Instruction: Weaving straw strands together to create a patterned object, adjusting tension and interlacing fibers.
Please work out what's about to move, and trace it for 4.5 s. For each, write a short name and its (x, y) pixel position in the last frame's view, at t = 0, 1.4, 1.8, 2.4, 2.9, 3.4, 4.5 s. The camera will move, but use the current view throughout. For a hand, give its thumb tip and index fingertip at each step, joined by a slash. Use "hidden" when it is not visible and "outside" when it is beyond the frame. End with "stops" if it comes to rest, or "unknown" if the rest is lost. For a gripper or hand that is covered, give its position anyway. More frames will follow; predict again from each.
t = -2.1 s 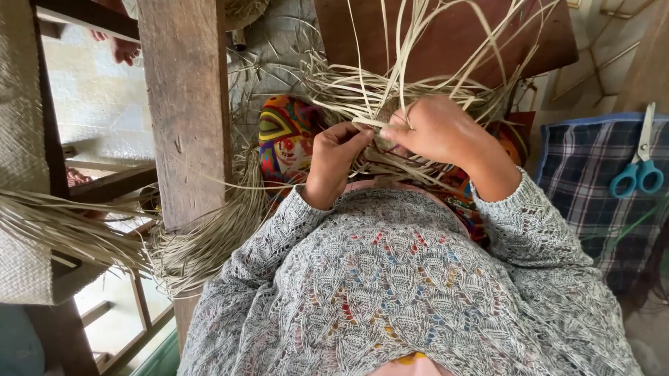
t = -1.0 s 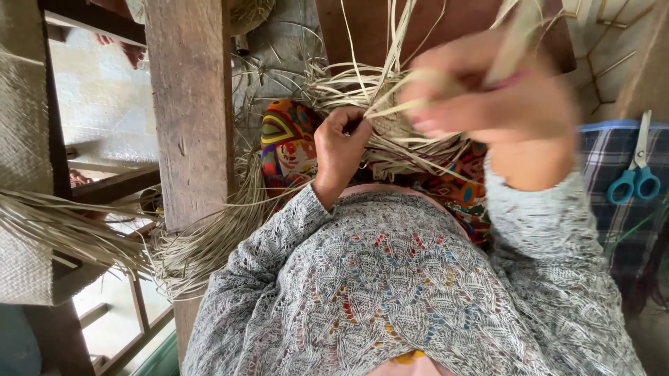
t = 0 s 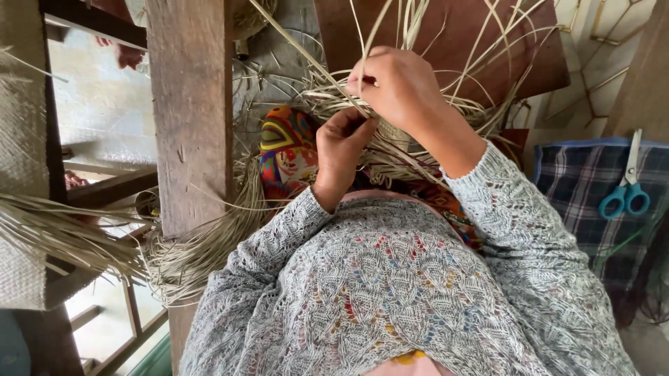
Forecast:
partly woven straw piece with loose strands: (391, 127) (391, 130) (390, 131) (383, 129) stops
left hand: (376, 120)/(371, 123) (362, 108)/(352, 110) (371, 118)/(368, 101) (319, 127)/(321, 124) (331, 114)/(346, 112) (161, 91)/(163, 90) (362, 122)/(365, 127)
right hand: (349, 85)/(351, 86) (383, 115)/(382, 115) (372, 116)/(375, 111) (353, 117)/(360, 116) (358, 116)/(365, 115) (364, 120)/(363, 114) (369, 115)/(366, 118)

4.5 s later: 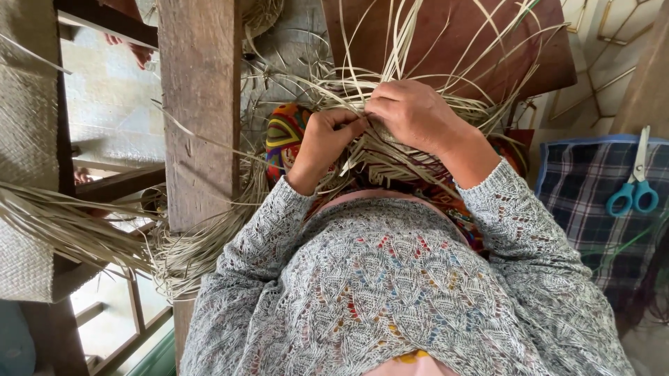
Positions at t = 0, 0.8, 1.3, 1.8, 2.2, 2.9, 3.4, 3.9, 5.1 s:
partly woven straw piece with loose strands: (385, 128) (392, 134) (388, 134) (383, 137) (384, 138) (389, 140) (392, 140) stops
left hand: (366, 116)/(369, 122) (369, 127)/(374, 130) (363, 134)/(367, 136) (353, 142)/(359, 138) (361, 148)/(359, 147) (366, 151)/(363, 151) (366, 149)/(370, 153) (373, 154)/(373, 158) (370, 141)/(377, 147)
right hand: (374, 109)/(370, 113) (379, 123)/(379, 119) (379, 130)/(377, 128) (369, 133)/(374, 132) (366, 136)/(369, 133) (366, 141)/(366, 141) (366, 143)/(366, 145) (365, 142)/(366, 144) (389, 159)/(386, 158)

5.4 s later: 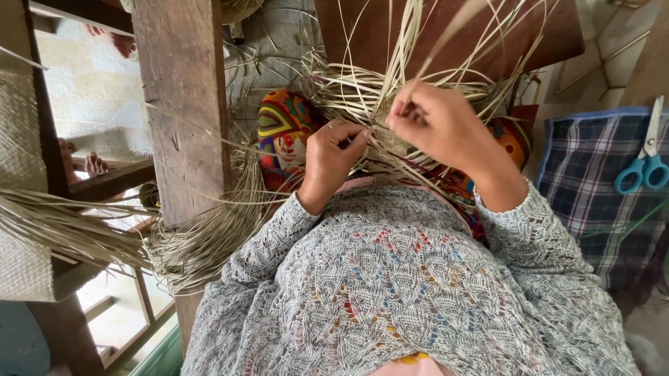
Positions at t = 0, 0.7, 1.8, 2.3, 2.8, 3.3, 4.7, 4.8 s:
left hand: (363, 129)/(370, 131) (361, 130)/(370, 129) (375, 136)/(376, 133) (380, 140)/(385, 140) (381, 143)/(379, 153) (375, 144)/(370, 156) (368, 142)/(359, 158) (369, 142)/(361, 160)
right hand: (392, 126)/(393, 122) (381, 122)/(376, 122) (388, 149)/(385, 146) (387, 146)/(393, 148) (377, 137)/(386, 150) (364, 154)/(362, 153) (353, 126)/(337, 104) (351, 128)/(343, 109)

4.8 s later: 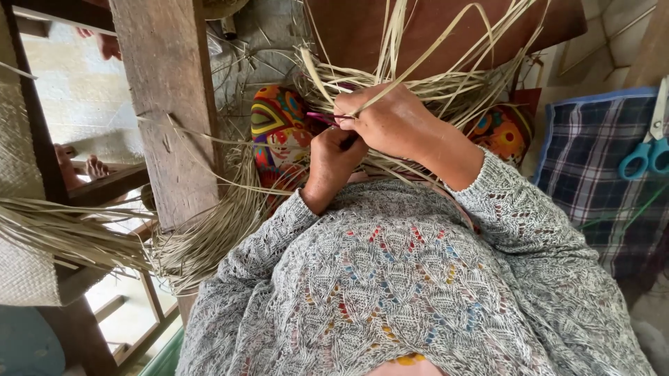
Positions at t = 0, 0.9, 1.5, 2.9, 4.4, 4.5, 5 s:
left hand: (362, 137)/(355, 156) (360, 138)/(353, 151) (363, 136)/(353, 152) (353, 123)/(349, 138) (355, 125)/(340, 148) (354, 124)/(335, 145) (352, 117)/(354, 120)
right hand: (342, 125)/(333, 106) (322, 130)/(326, 124) (341, 119)/(337, 110) (372, 145)/(379, 141) (343, 111)/(355, 106) (343, 106)/(360, 109) (346, 96)/(351, 96)

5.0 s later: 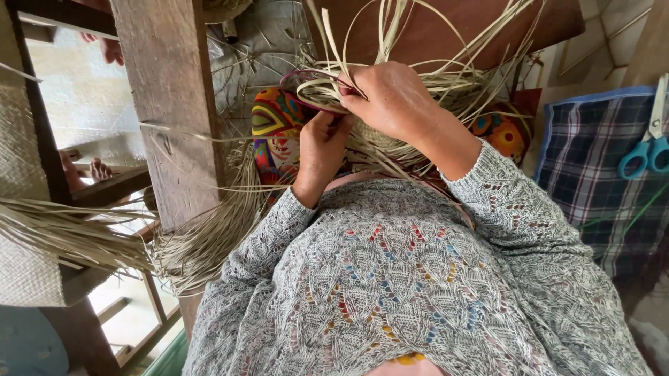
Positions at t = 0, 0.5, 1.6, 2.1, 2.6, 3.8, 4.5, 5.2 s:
partly woven straw piece with loose strands: (378, 123) (379, 120) (380, 117) (382, 119) (383, 119) (378, 101) (371, 113) (372, 115)
left hand: (351, 118)/(353, 121) (357, 121)/(341, 136) (356, 116)/(337, 132) (361, 121)/(352, 130) (367, 117)/(361, 129) (350, 100)/(349, 105) outside (342, 118)/(345, 101)
right hand: (345, 97)/(349, 98) (341, 92)/(361, 91) (347, 96)/(366, 98) (351, 95)/(362, 94) (348, 86)/(358, 91) (460, 63)/(477, 26) (361, 170)/(389, 168) (374, 127)/(379, 122)

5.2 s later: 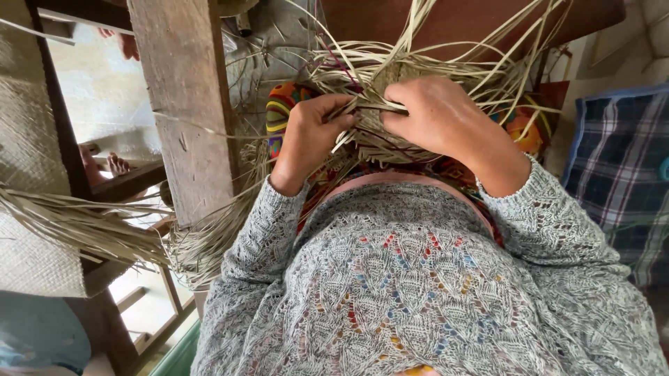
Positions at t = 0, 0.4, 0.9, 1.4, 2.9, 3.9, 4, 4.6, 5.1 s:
partly woven straw piece with loose strands: (387, 110) (388, 105) (392, 100) (395, 103) (398, 107) (400, 104) (399, 102) stops
left hand: (356, 113)/(359, 95) (352, 112)/(354, 92) (356, 113)/(357, 106) (368, 109)/(373, 107) (381, 117)/(378, 121) (387, 119)/(372, 122) (388, 119)/(374, 105) (370, 106)/(375, 108) (374, 108)/(379, 115)
right hand: (389, 123)/(394, 117) (384, 100)/(380, 67) (380, 112)/(375, 99) (383, 122)/(392, 118) (378, 87)/(382, 103) (367, 80)/(372, 95) (369, 83)/(380, 94) (405, 117)/(399, 118) (387, 116)/(392, 115)

